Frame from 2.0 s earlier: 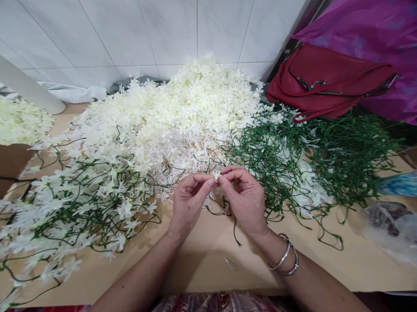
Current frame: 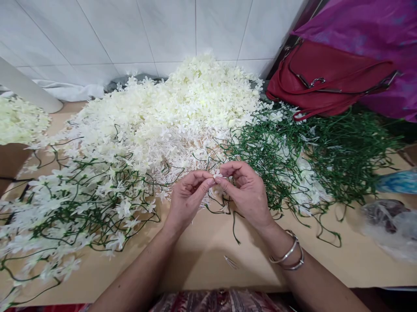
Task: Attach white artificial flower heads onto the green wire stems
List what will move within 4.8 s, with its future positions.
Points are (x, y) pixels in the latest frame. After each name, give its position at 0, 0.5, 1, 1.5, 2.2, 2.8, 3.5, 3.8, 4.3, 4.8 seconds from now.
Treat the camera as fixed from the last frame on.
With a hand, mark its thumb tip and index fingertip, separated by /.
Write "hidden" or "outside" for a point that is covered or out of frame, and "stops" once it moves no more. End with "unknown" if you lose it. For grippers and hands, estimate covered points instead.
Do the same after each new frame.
white artificial flower head: (217, 176) (213, 182) (231, 167) (233, 165) (232, 166) (219, 179) stops
left hand: (214, 179)/(214, 180) (197, 169)/(205, 172) (209, 181)/(211, 180) (218, 185)/(214, 184) (209, 184)/(209, 185) (210, 180)/(212, 178) (211, 182)/(215, 183) stops
right hand: (217, 177)/(220, 169) (218, 183)/(217, 188) (233, 165)/(234, 167) (233, 162)/(237, 166) (232, 161)/(235, 163) (218, 180)/(220, 176) (215, 183)/(218, 180) stops

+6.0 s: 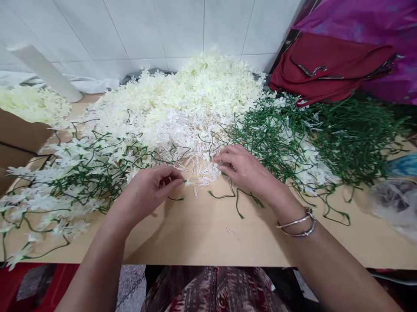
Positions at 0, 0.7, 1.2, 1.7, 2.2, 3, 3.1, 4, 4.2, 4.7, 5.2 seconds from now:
white artificial flower head: (190, 181) (198, 186) (191, 190) (191, 190) (195, 189) (198, 146) (203, 148) (199, 152) (201, 151) (201, 153) (205, 157)
thin white plastic stamen: hidden hidden hidden hidden hidden (213, 144) (213, 150) (203, 151) (213, 148) (210, 154) hidden
left hand: (181, 179)/(181, 183) (192, 186)/(194, 184) (185, 190)/(185, 189) (186, 190)/(187, 189) (190, 189)/(190, 190) (196, 143)/(195, 143) (201, 145)/(198, 143) (201, 154)/(200, 152) (200, 153)/(198, 151) (203, 156)/(201, 154) (204, 162)/(206, 155)
right hand: (222, 164)/(215, 166) (218, 186)/(216, 191) (217, 194)/(218, 194) (210, 174)/(210, 180) (203, 169)/(200, 173) (213, 143)/(217, 141) (212, 148)/(220, 145) (213, 152)/(204, 151) (213, 148)/(214, 148) (210, 154)/(211, 152) (210, 158)/(209, 163)

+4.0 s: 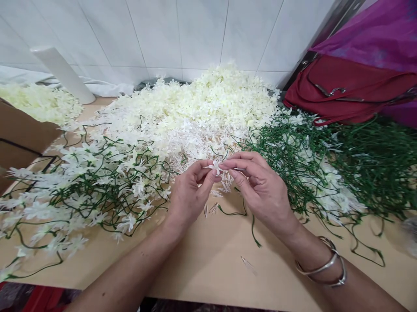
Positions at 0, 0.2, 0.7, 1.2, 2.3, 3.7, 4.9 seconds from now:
white artificial flower head: (216, 167) (216, 165) (217, 168) (221, 173) (225, 174) (223, 171) (225, 170)
thin white plastic stamen: (222, 167) (231, 164) (228, 170) hidden hidden hidden hidden
left hand: (217, 170)/(215, 166) (216, 169)/(213, 165) (219, 172)/(216, 169) (219, 178)/(222, 170) (220, 179)/(224, 173) (221, 171)/(219, 174) (226, 174)/(224, 177)
right hand: (233, 170)/(223, 168) (232, 165)/(232, 164) (229, 171)/(230, 168) (227, 175)/(226, 180) (230, 172)/(230, 177) (226, 173)/(228, 176) (226, 170)/(229, 164)

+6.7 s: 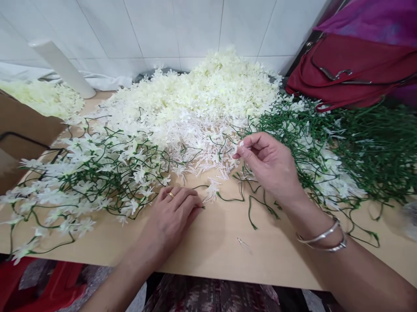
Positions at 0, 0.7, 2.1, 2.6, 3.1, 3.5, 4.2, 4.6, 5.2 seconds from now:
green wire stem: (201, 205) (214, 203) (213, 202) (215, 209) (217, 209) (217, 207) hidden hidden hidden
white artificial flower head: (238, 149) (222, 204) (220, 204) (220, 211) (221, 214) (220, 210) hidden hidden hidden
left hand: (199, 205)/(200, 208) (210, 206)/(212, 206) (211, 205)/(214, 203) (213, 210)/(215, 211) (213, 213)/(216, 213) (213, 209)/(217, 211) (147, 168)/(140, 152) (136, 148)/(128, 141) (209, 185)/(215, 172)
right hand: (237, 147)/(243, 151) (222, 201)/(224, 205) (218, 200)/(221, 204) (218, 208)/(223, 213) (217, 208)/(222, 214) (216, 204)/(222, 211) (214, 241)/(198, 222) (232, 183)/(222, 172) (231, 186)/(223, 176)

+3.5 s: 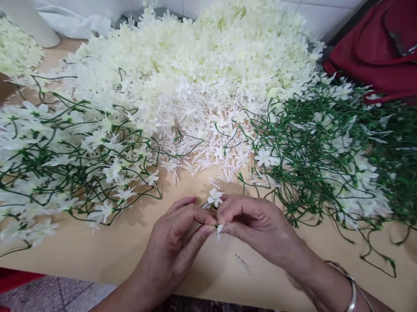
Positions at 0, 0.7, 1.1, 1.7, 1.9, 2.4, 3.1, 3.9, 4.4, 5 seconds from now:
green wire stem: hidden hidden hidden (237, 135) (237, 135) (251, 117) (226, 226) (210, 224) (206, 218) (206, 218)
white artificial flower head: hidden hidden hidden hidden hidden hidden hidden hidden (224, 144) (245, 146)
left hand: (210, 224)/(216, 229) (121, 166)/(109, 142) (92, 139)/(79, 124) (208, 189)/(216, 171) (224, 179)/(228, 175) (238, 126)/(236, 129) (221, 207)/(229, 210) (223, 201)/(222, 202) (221, 149)/(224, 146) (246, 145)/(238, 150)
right hand: (216, 224)/(222, 231) (207, 259)/(189, 234) (237, 190)/(226, 174) (234, 192)/(225, 178) (243, 183)/(235, 174) (242, 182)/(233, 176) (254, 176)/(243, 171) (261, 152)/(252, 149) (260, 152)/(249, 155) (268, 153)/(272, 155)

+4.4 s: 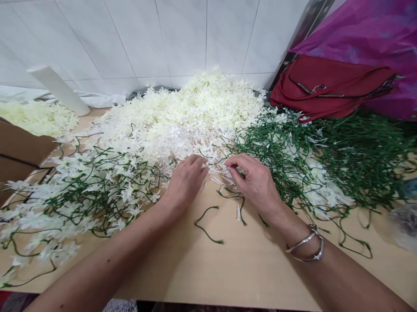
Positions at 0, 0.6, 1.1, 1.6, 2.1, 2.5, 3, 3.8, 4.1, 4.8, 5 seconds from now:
white artificial flower head: (207, 164) (213, 162) (217, 166) (219, 166) (221, 170) (217, 168) (221, 170) (221, 167) stops
left hand: (205, 168)/(208, 165) (212, 160)/(211, 165) (216, 166)/(217, 165) (218, 170)/(217, 163) (216, 173)/(218, 171) (215, 169)/(212, 167) (216, 174)/(218, 172) (220, 170)/(219, 169) (218, 170)/(219, 169) (219, 168)/(219, 169) (217, 165)/(220, 169)
right hand: (231, 165)/(224, 169) (228, 164)/(230, 165) (221, 169)/(221, 171) (222, 170)/(223, 173) (224, 170)/(224, 175) (220, 171)/(223, 175) (223, 172)/(223, 174) (225, 169)/(225, 173) stops

